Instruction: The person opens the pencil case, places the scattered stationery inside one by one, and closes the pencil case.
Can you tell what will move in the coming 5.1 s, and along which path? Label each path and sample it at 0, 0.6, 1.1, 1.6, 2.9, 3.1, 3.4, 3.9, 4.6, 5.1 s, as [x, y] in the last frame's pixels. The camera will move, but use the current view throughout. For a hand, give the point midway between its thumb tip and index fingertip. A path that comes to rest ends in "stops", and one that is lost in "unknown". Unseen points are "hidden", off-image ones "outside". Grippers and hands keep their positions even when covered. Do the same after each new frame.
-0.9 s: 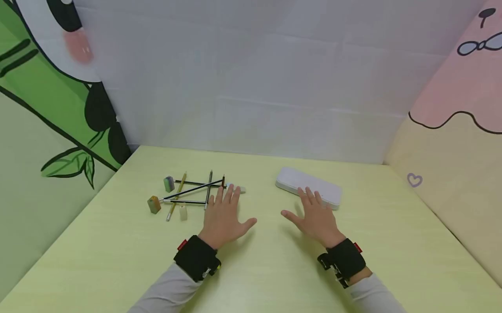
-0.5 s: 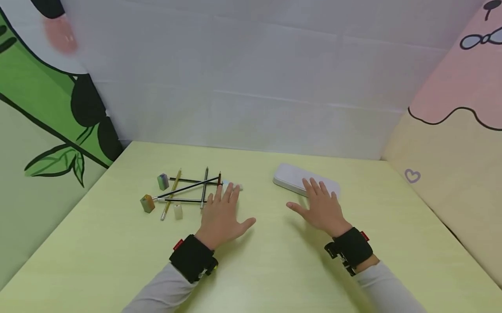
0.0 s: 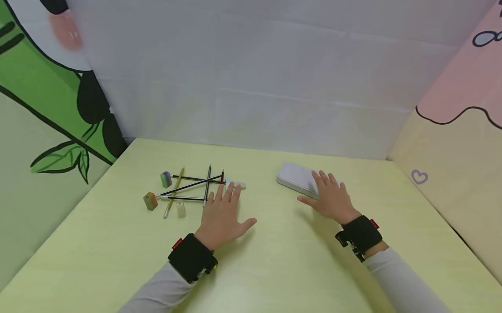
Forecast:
white plastic pencil case: [309, 182] [309, 182] [309, 182] [309, 182] [309, 182] [309, 182] [308, 183] [309, 184] [304, 185] [298, 186]

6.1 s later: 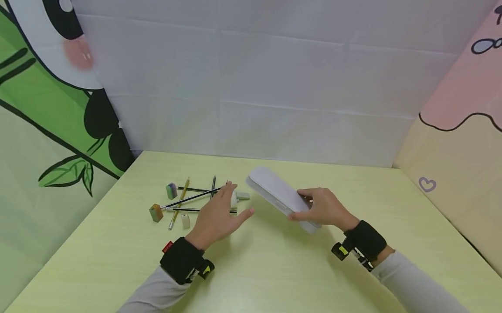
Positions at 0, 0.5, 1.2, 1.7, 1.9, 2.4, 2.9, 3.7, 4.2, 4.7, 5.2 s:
white plastic pencil case: [283, 199] [279, 200] [276, 200] [273, 202] [273, 203] [269, 206] [267, 208] [267, 211] stops
left hand: [238, 196] [239, 193] [244, 187] [245, 185] [245, 184] [249, 185] [248, 186] [253, 192] stops
right hand: [286, 204] [281, 206] [279, 207] [276, 210] [275, 211] [271, 215] [268, 217] [268, 220] [265, 219] [269, 218] [272, 219]

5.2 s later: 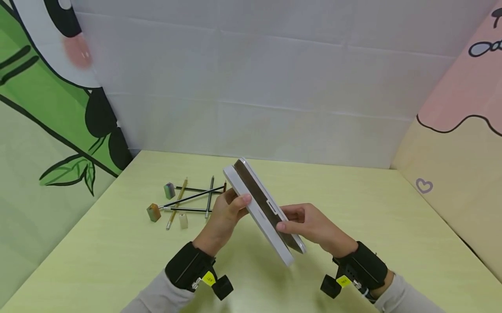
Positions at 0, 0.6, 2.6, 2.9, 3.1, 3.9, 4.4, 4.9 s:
white plastic pencil case: [264, 211] [267, 213] [273, 215] [273, 215] [273, 215] [271, 214] [265, 205] [265, 201]
left hand: [248, 191] [247, 192] [235, 187] unknown
right hand: [266, 219] [275, 222] [299, 201] unknown

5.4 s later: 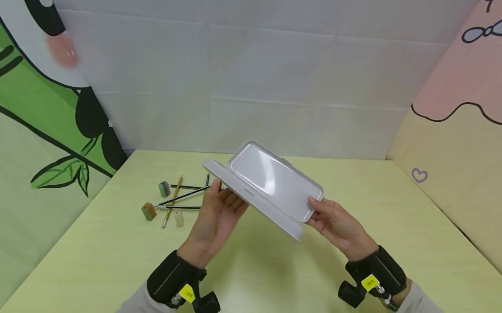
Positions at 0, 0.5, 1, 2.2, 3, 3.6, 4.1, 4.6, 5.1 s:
white plastic pencil case: [264, 192] [271, 193] [271, 203] [283, 201] [284, 196] stops
left hand: [224, 174] [211, 170] [219, 171] [239, 175] [245, 174] [244, 177] [243, 178] [234, 175] [231, 184]
right hand: [297, 196] [303, 195] [305, 198] [309, 186] [306, 180] stops

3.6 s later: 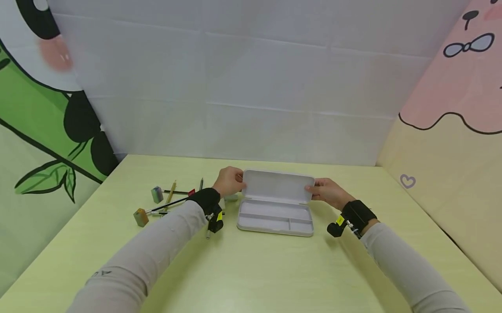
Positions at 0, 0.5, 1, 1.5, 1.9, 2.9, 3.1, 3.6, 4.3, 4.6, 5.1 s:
pale green eraser: [231, 198] [231, 198] [231, 198] [231, 198] [231, 198] [231, 189] [235, 193] [253, 197] [287, 207] [295, 210] [301, 215]
left hand: [239, 182] [238, 183] [229, 180] [226, 188] [222, 188] [224, 188] [228, 191] [245, 197] [278, 206] [286, 209] [293, 214]

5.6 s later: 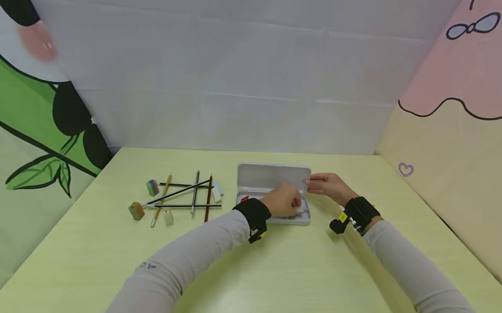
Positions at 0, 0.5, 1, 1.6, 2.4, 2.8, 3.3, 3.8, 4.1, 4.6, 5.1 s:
left hand: [290, 209] [285, 210] [286, 211] [286, 214] [265, 199] [241, 192] [215, 192] [211, 189] [212, 189] [212, 190] [211, 184]

